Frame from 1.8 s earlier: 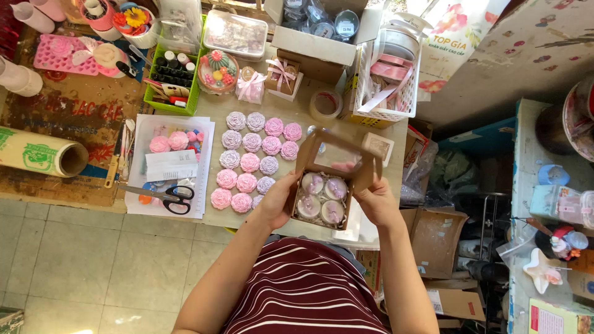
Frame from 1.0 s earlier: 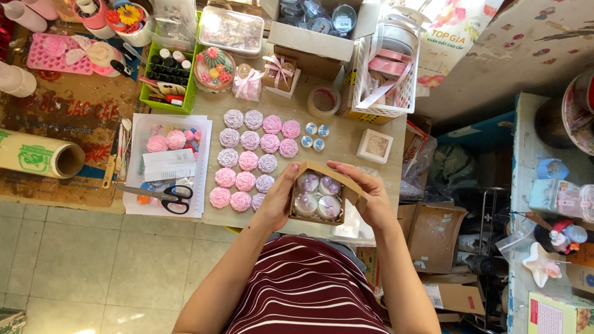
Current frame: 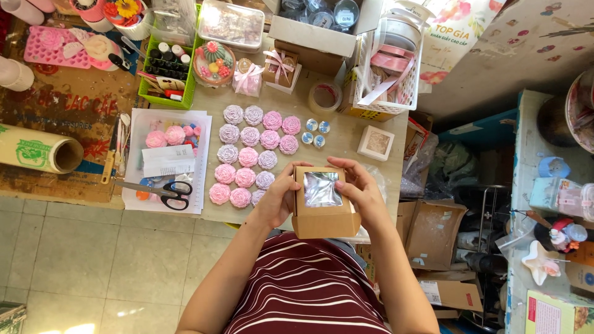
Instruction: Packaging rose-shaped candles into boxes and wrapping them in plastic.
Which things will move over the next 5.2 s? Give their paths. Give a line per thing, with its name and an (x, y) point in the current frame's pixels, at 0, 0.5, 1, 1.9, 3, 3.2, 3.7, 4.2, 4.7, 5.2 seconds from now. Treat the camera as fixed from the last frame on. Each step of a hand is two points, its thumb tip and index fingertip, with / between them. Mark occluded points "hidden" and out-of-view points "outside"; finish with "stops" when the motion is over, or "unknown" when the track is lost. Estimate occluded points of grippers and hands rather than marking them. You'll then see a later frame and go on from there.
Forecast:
brown kraft window box: (323, 199) (318, 199) (313, 183) (305, 174) (320, 194) (318, 182) (315, 177) stops
white window box: (376, 143) (376, 143) (376, 143) (376, 143) (376, 143) (376, 143) (376, 143) (343, 157) (306, 188) (296, 205)
left hand: (297, 185)/(309, 167) (308, 198)/(306, 165) (311, 193)/(294, 155) (302, 187)/(284, 151) (307, 223)/(308, 168) (310, 204)/(292, 160) (270, 200)/(265, 188) (314, 207)/(292, 166) (279, 172)/(309, 164) (270, 177)/(307, 169)
right hand: (337, 184)/(333, 165) (335, 197)/(341, 163) (330, 194)/(354, 161) (314, 218)/(354, 159) (326, 221)/(329, 171) (323, 204)/(327, 164) (326, 172)/(336, 154) (348, 165)/(354, 157) (316, 213)/(326, 192) (318, 234)/(312, 216)

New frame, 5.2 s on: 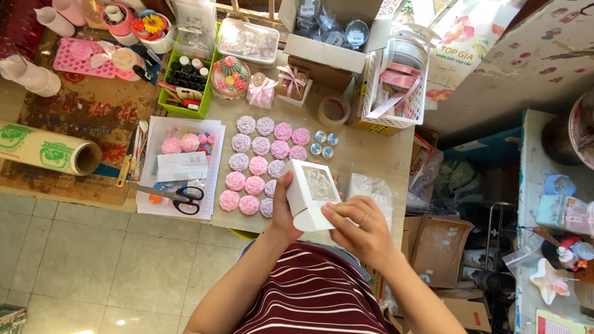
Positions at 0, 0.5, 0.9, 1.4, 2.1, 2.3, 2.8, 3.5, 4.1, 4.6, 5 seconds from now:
white window box: (312, 194) (319, 224) (307, 198) (321, 187) (310, 191) (310, 190) (306, 187) (286, 173) (299, 162) (308, 176) (312, 180)
blue and white tealight candle: (320, 136) (320, 136) (320, 136) (320, 136) (320, 136) (320, 136) (320, 136) (320, 136) (346, 147) (308, 167) (301, 173)
left hand: (286, 172)/(319, 166) (296, 195)/(350, 192) (275, 183)/(322, 178) (298, 185)/(317, 182) (296, 203)/(306, 177) (297, 203)/(304, 177) (294, 200)/(301, 174) (273, 186)/(282, 168) (280, 174)/(293, 159) (279, 169)/(305, 162) (286, 174)/(307, 166)
right hand: (331, 226)/(326, 206) (345, 140)/(346, 139) (347, 184)/(339, 183) (315, 212)/(309, 193) (322, 217)/(315, 209) (319, 208)/(322, 203) (302, 212)/(307, 177) (347, 153)/(348, 146) (343, 154)/(349, 144) (307, 183)/(314, 159) (299, 187)/(306, 165)

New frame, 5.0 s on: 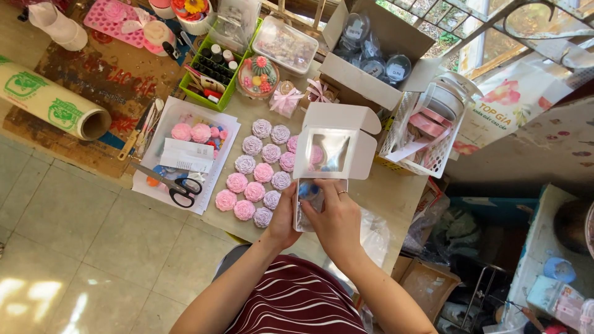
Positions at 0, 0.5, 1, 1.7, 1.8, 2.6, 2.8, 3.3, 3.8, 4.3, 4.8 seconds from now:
white window box: (317, 198) (299, 187) (300, 185) (305, 190) (305, 190) (304, 187) (304, 186) (312, 190) (309, 188) (300, 184) (308, 189)
blue and white tealight candle: (309, 190) (287, 179) (288, 176) (296, 181) (295, 182) (290, 180) (290, 181) (299, 190) (294, 187) (286, 180) (294, 185)
blue and white tealight candle: (347, 156) (347, 156) (336, 165) (316, 180) (315, 180) (312, 177) (310, 175) (319, 180) (313, 178) (305, 172) (315, 180)
blue and white tealight candle: (343, 170) (343, 170) (343, 170) hidden hidden (344, 177) (360, 168) (309, 208) (303, 206) (298, 203) (301, 209)
blue and white tealight candle: (332, 165) (332, 165) (332, 165) (332, 165) (332, 165) (332, 165) (332, 165) (332, 165) (332, 165) (332, 177) (345, 201)
left hand: (293, 182)/(316, 179) (274, 177)/(293, 173) (275, 178)/(288, 167) (294, 187)/(300, 172) (298, 192)/(300, 175) (281, 179)/(293, 169) (275, 176)/(292, 170) (284, 186)/(299, 173) (280, 181)/(296, 170) (292, 199)/(287, 169) (296, 207)/(295, 172)
right hand: (303, 202)/(316, 182) (365, 163)/(366, 158) (338, 169)/(336, 158) (316, 195)/(322, 171) (314, 193)/(321, 170) (340, 180)/(346, 170) (353, 172)/(366, 163) (304, 227)/(320, 202) (303, 221)/(311, 201) (331, 187)/(336, 169) (349, 209)/(355, 186)

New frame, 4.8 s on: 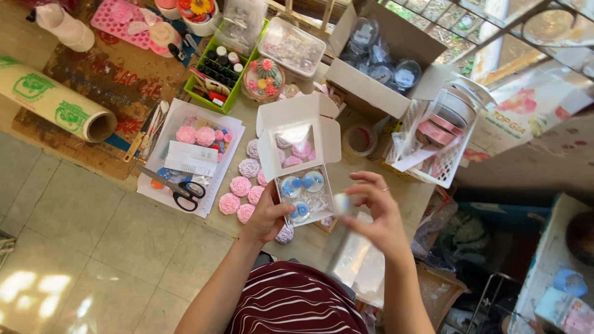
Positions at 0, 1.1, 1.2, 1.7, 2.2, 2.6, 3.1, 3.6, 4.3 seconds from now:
white window box: (305, 191) (312, 230) (312, 230) (318, 226) (317, 229) (317, 230) (318, 228) (320, 222) (324, 235)
blue and white tealight candle: (291, 186) (303, 215) (303, 216) (310, 211) (309, 216) hidden hidden hidden hidden
blue and white tealight candle: (313, 182) (325, 224) (325, 224) (332, 221) (330, 226) hidden hidden hidden hidden
blue and white tealight candle: (299, 211) (295, 244) (295, 244) (301, 240) (302, 239) (302, 240) (303, 239) (306, 232) hidden
blue and white tealight candle: (342, 204) (319, 252) (319, 252) (325, 248) (325, 248) (323, 248) (322, 249) (325, 237) hidden
left hand: (292, 208)/(293, 173) (285, 223)/(312, 203) (277, 208)/(314, 201) (296, 196)/(319, 203) (298, 198)/(318, 202) (296, 197)/(313, 199) (297, 197)/(313, 201) (298, 199)/(313, 196) (299, 218)/(312, 193)
right hand: (344, 213)/(352, 190) (360, 225)/(353, 198) (361, 229)/(347, 203) (351, 227)/(350, 206) (347, 228)/(346, 212) (358, 230)/(347, 214) (352, 223)/(344, 219) (362, 254)/(362, 243) (323, 258)/(345, 237)

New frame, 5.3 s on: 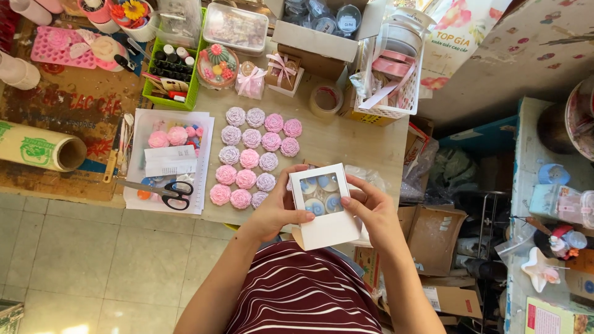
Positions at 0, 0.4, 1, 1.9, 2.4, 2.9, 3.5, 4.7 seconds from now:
white window box: (323, 203) (319, 183) (324, 184) (322, 181) (327, 201) (323, 204) (294, 183) (270, 120)
blue and white tealight candle: (308, 186) (304, 172) (309, 175) (307, 171) (317, 189) (314, 193) (287, 174) (264, 115)
blue and white tealight candle: (328, 182) (319, 164) (325, 166) (322, 161) (338, 190) (333, 195) (301, 176) (276, 115)
blue and white tealight candle: (315, 206) (318, 189) (322, 190) (321, 188) (317, 213) (313, 214) (285, 191) (264, 127)
blue and white tealight candle: (333, 202) (331, 180) (336, 181) (335, 178) (338, 214) (331, 217) (301, 192) (276, 127)
brown gift box with pink ribbon: (282, 71) (282, 71) (282, 71) (282, 71) (282, 71) (282, 71) (282, 71) (322, 127)
left hand: (311, 219)/(307, 169) (318, 201)/(296, 162) (323, 201)/(299, 161) (321, 199)/(298, 157) (310, 222)/(315, 167) (307, 233)/(310, 176) (284, 194)/(281, 169) (265, 129)/(257, 121)
right hand: (343, 201)/(342, 177) (312, 223)/(357, 175) (316, 221)/(360, 177) (312, 222)/(358, 171) (331, 238)/(360, 159) (325, 240)/(346, 177) (307, 206)/(313, 152) (331, 164)/(342, 137)

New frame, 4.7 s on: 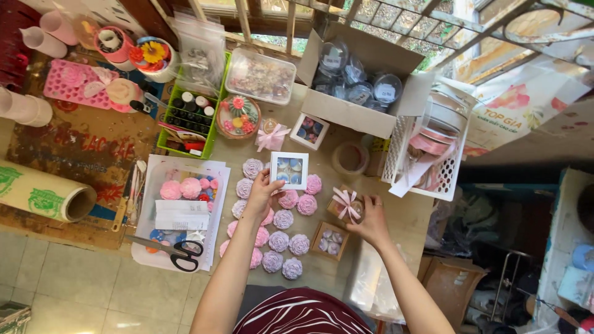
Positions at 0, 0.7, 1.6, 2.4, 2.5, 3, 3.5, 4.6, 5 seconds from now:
brown kraft window box: (329, 241) (329, 241) (327, 157) (312, 122) (313, 122) (313, 125) (310, 134) (345, 168) (344, 151)
white window box: (289, 171) (310, 136) (309, 127) hidden hidden hidden hidden (311, 126) (311, 126)
brown gift box with pink ribbon: (346, 206) (376, 187) (376, 187) (376, 187) (369, 188) (356, 169) (324, 117) (371, 144) (363, 135)
roll of clear tape: (350, 158) (350, 158) (350, 158) (350, 158) (350, 158) (350, 158) (350, 158) (396, 208) (394, 204)
left hand: (282, 182)/(275, 168) (304, 143)/(297, 143) (297, 135)/(288, 129) (301, 125)/(288, 120) (319, 131)/(288, 118) (325, 143)/(291, 116) (321, 141)/(290, 116) (357, 171)/(329, 144) (358, 156)/(330, 134)
right hand: (348, 223)/(363, 195) (341, 225)/(348, 211) (325, 178)/(340, 140) (355, 220)/(378, 193) (360, 222)/(384, 191) (344, 201)/(371, 173) (322, 141)/(338, 115) (384, 224)/(385, 218) (385, 220)/(387, 214)

